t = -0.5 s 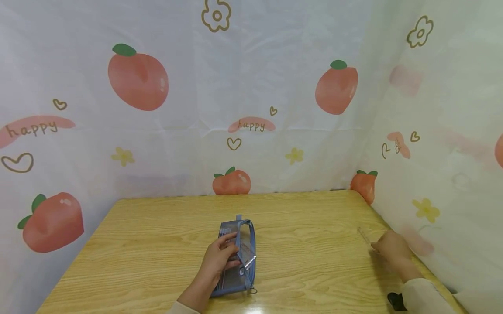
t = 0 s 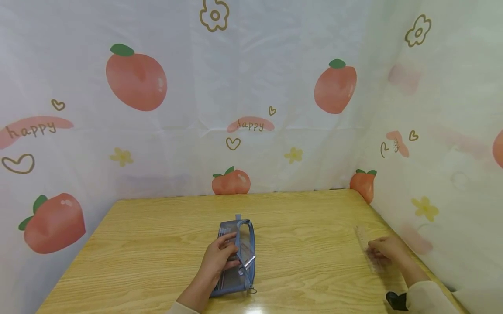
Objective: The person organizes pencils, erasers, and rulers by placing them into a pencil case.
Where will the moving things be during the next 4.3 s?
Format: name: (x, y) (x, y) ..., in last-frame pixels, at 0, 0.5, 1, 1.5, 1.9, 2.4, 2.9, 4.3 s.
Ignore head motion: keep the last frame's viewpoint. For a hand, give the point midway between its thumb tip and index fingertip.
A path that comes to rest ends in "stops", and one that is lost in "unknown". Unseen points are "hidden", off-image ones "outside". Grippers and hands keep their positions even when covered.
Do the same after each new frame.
clear plastic ruler: (367, 249) (359, 249) (349, 249) (338, 248) (330, 249) (318, 250) (304, 252) (270, 258)
right hand: (369, 249) (358, 248) (350, 247) (339, 247) (332, 246) (319, 247) (305, 248) (270, 256)

